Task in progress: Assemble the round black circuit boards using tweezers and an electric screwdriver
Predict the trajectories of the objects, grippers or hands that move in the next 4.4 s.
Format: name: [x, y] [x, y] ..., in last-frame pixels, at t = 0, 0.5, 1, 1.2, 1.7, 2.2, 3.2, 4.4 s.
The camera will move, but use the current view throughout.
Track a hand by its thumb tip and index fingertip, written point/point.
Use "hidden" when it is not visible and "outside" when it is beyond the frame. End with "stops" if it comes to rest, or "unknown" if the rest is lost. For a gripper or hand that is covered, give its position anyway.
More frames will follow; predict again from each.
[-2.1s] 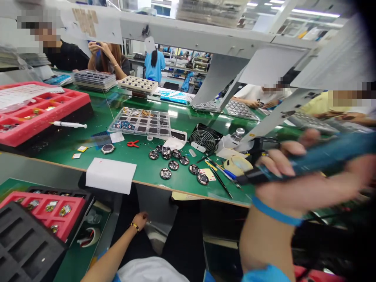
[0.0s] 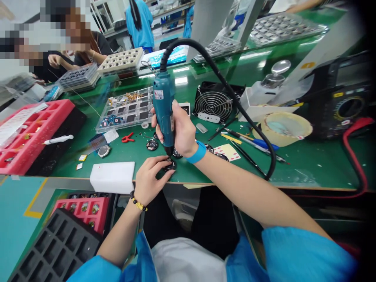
teal electric screwdriver: [164, 111] [159, 115] [175, 104] [168, 107] [162, 111] [159, 114] [165, 110] [157, 114]
left hand: [172, 170]/[172, 164] [171, 170]/[171, 164] [166, 162]/[166, 164] [168, 168]/[167, 169] [169, 169]/[169, 171] [169, 168]/[168, 170] [166, 166]/[166, 169] [165, 166]/[166, 169]
right hand: [179, 94]/[150, 99] [174, 104]/[144, 115] [194, 84]/[159, 98] [188, 93]/[152, 104] [177, 101]/[147, 109] [169, 106]/[146, 125] [180, 100]/[153, 118] [174, 106]/[149, 128]

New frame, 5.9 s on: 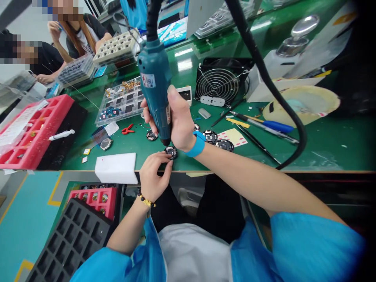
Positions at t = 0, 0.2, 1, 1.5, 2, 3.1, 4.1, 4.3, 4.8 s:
teal electric screwdriver: [157, 89] [152, 96] [155, 93] [185, 73] [196, 51] [155, 89] [182, 63] [178, 67] [169, 77]
round black circuit board: [171, 152] [171, 152] [170, 152] [160, 150] [150, 148] stops
left hand: [171, 162]/[174, 164] [170, 161]/[173, 163] [171, 163]/[174, 164] [165, 150]/[165, 153] [178, 147]/[181, 150] [178, 152]/[179, 155] [175, 148]/[176, 152] [177, 150]/[179, 153] [177, 150]/[180, 153]
right hand: [173, 75]/[145, 107] [162, 87]/[143, 111] [171, 79]/[148, 116] [219, 44]/[165, 82] [225, 23]/[173, 71] [171, 79]/[152, 109] [212, 31]/[167, 84] [204, 35]/[168, 86] [184, 61]/[164, 98]

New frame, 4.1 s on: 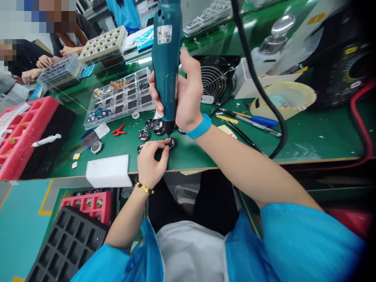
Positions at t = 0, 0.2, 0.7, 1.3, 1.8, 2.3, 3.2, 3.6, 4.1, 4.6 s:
teal electric screwdriver: [167, 61] [164, 65] [155, 76] [147, 81] [178, 63] [170, 67] [154, 77] [151, 80] [159, 73] [167, 72]
right hand: [194, 29]/[153, 84] [187, 33]/[155, 85] [169, 59]/[152, 98] [171, 60]/[148, 107] [209, 27]/[159, 80] [199, 29]/[158, 85] [180, 52]/[153, 99] [174, 58]/[147, 105] [195, 45]/[152, 97] [200, 37]/[151, 88]

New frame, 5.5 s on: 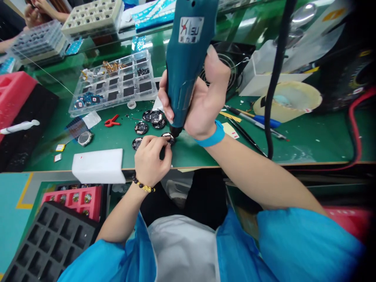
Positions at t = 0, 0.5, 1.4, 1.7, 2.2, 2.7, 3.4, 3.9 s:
teal electric screwdriver: [187, 56] [187, 59] [197, 61] [211, 52] [202, 60] [194, 75] [207, 63] [207, 68]
right hand: [236, 19]/[163, 80] [232, 26]/[167, 92] [264, 17]/[164, 91] [268, 15]/[188, 66] [248, 35]/[189, 63] [219, 53]/[183, 73] [240, 35]/[195, 60] [243, 35]/[198, 58]

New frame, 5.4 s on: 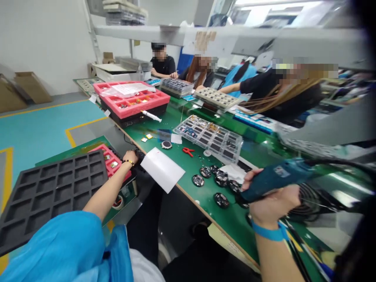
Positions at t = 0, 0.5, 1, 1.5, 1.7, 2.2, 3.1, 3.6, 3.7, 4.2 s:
teal electric screwdriver: [275, 179] [275, 178] [275, 179] [300, 181] [310, 186] [338, 191] [375, 209] [306, 186] [302, 185] [318, 188]
round black circuit board: [221, 200] [221, 200] [221, 200] [221, 200] [221, 199] [206, 179] [222, 187] hidden hidden hidden
round black circuit board: hidden hidden hidden hidden hidden hidden [245, 232] [230, 201] stops
right hand: [292, 180]/[255, 174] [292, 179]/[256, 173] [299, 180]/[257, 173] [334, 186]/[278, 172] [353, 189]/[292, 175] outside/[328, 171] outside [350, 186]/[288, 174] [339, 183]/[282, 173] [366, 196]/[297, 172]

